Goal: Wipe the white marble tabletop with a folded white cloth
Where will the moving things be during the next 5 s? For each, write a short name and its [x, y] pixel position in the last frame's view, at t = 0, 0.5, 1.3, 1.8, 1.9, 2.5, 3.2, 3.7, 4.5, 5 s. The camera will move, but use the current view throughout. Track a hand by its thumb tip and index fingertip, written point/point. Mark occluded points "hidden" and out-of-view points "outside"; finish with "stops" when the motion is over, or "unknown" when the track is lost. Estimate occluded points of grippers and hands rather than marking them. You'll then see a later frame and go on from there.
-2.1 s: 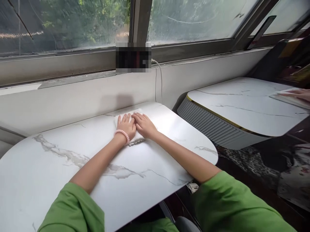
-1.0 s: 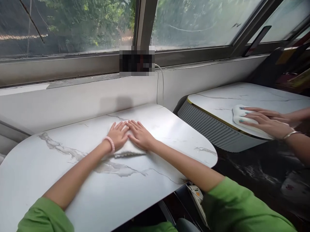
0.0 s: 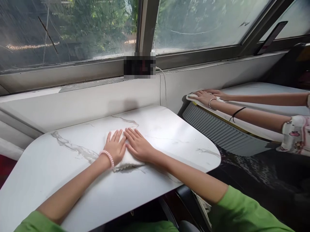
folded white cloth: [125, 151] [124, 177] [101, 133] [102, 179] [98, 191] [76, 153] [75, 148] outside [58, 145] [56, 154]
left hand: [124, 144]/[126, 135] [126, 170]/[127, 155] [100, 128]/[101, 123] [101, 173]/[103, 159] [99, 184]/[100, 166] [75, 145]/[78, 140] [72, 143]/[76, 137] outside/[31, 208] [56, 140]/[61, 134] [55, 147]/[62, 140]
right hand: [126, 145]/[123, 133] [127, 170]/[120, 152] [101, 128]/[100, 121] [103, 173]/[98, 156] [101, 183]/[94, 165] [76, 147]/[74, 138] [74, 143]/[73, 135] outside/[17, 211] [55, 142]/[58, 132] [56, 148]/[58, 138]

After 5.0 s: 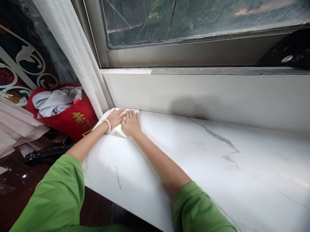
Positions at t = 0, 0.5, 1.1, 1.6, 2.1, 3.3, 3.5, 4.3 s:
folded white cloth: [121, 124] [110, 167] [132, 141] [157, 123] [161, 154] [187, 126] [189, 127] outside
left hand: [123, 118]/[128, 114] [108, 161]/[115, 150] [132, 135]/[135, 127] [158, 117]/[161, 114] [161, 148]/[165, 138] [191, 119]/[194, 114] [191, 121]/[193, 116] outside
right hand: [124, 119]/[127, 111] [109, 166]/[111, 147] [136, 138]/[134, 126] [162, 119]/[161, 111] [166, 153]/[163, 137] [195, 122]/[192, 111] [197, 124]/[193, 114] outside

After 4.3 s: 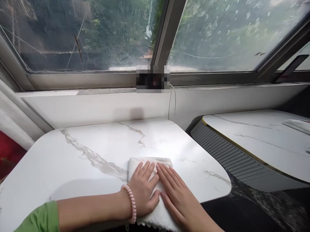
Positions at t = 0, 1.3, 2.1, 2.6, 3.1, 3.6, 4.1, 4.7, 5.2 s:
folded white cloth: [154, 191] [145, 133] [199, 174] [168, 133] [163, 128] [191, 163] [194, 174] [151, 133] [147, 131]
left hand: [162, 193]/[162, 173] [148, 131]/[147, 125] [208, 171]/[200, 155] [170, 129]/[170, 124] [166, 124]/[166, 120] [197, 159]/[194, 149] [200, 171]/[197, 159] [153, 129]/[154, 124] [149, 128]/[150, 124]
right hand: [162, 193]/[158, 169] [149, 131]/[145, 125] [204, 167]/[193, 153] [172, 130]/[166, 123] [168, 124]/[163, 119] [197, 160]/[189, 146] [201, 170]/[190, 155] [155, 130]/[151, 124] [152, 129]/[146, 123]

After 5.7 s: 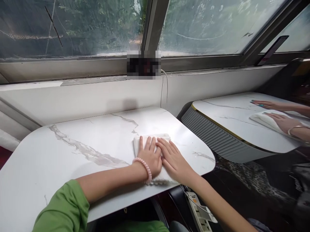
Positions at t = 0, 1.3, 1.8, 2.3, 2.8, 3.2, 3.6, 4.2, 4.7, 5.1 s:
folded white cloth: [155, 160] [123, 121] [123, 132] [130, 166] [117, 165] [104, 126] [103, 129] [95, 189] [86, 132] [88, 133]
left hand: [162, 156]/[160, 144] [122, 117]/[124, 113] [125, 128]/[126, 123] [132, 160]/[134, 148] [116, 159]/[120, 148] [103, 120]/[106, 116] [103, 126]/[105, 121] [94, 183]/[101, 163] [84, 129]/[90, 124] [85, 131]/[90, 125]
right hand: [161, 156]/[154, 143] [125, 118]/[121, 113] [127, 129]/[123, 122] [137, 156]/[128, 152] [119, 159]/[115, 147] [106, 120]/[102, 117] [106, 125]/[102, 120] [95, 185]/[90, 167] [85, 129]/[84, 123] [87, 131]/[85, 124]

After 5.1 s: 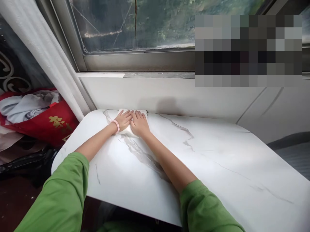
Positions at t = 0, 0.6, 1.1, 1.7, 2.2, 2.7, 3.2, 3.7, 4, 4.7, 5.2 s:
folded white cloth: [131, 124] [108, 185] [105, 160] [115, 121] [102, 140] [72, 177] [92, 131] [101, 120] [95, 135] [85, 174] [119, 124]
left hand: [130, 121]/[135, 116] [106, 179]/[115, 162] [106, 152]/[111, 140] [115, 114]/[119, 112] [101, 134]/[108, 127] [67, 169]/[74, 153] [93, 123]/[99, 118] [100, 115]/[105, 113] [94, 129]/[100, 123] [82, 167]/[91, 152] [119, 117]/[124, 114]
right hand: [132, 121]/[131, 114] [114, 180]/[103, 164] [106, 155]/[103, 139] [116, 115]/[116, 108] [101, 137]/[102, 126] [65, 177]/[67, 156] [93, 126]/[93, 117] [100, 116]/[100, 110] [94, 131]/[94, 121] [80, 173]/[82, 151] [120, 120]/[120, 112]

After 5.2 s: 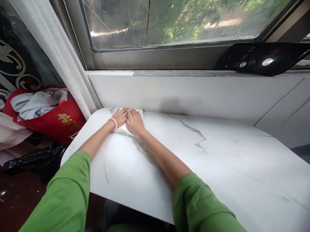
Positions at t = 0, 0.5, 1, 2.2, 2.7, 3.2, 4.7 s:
folded white cloth: [127, 122] [131, 124] [138, 165] [156, 121] [166, 147] [194, 199] [204, 154]
left hand: [127, 116]/[131, 113] [131, 119]/[134, 115] [137, 156]/[140, 143] [157, 116]/[159, 111] [170, 141]/[169, 130] [201, 200]/[199, 172] [213, 149]/[213, 138]
right hand: [128, 118]/[127, 110] [133, 121]/[131, 113] [140, 161]/[135, 144] [160, 118]/[157, 110] [173, 143]/[167, 131] [202, 200]/[199, 171] [217, 150]/[209, 137]

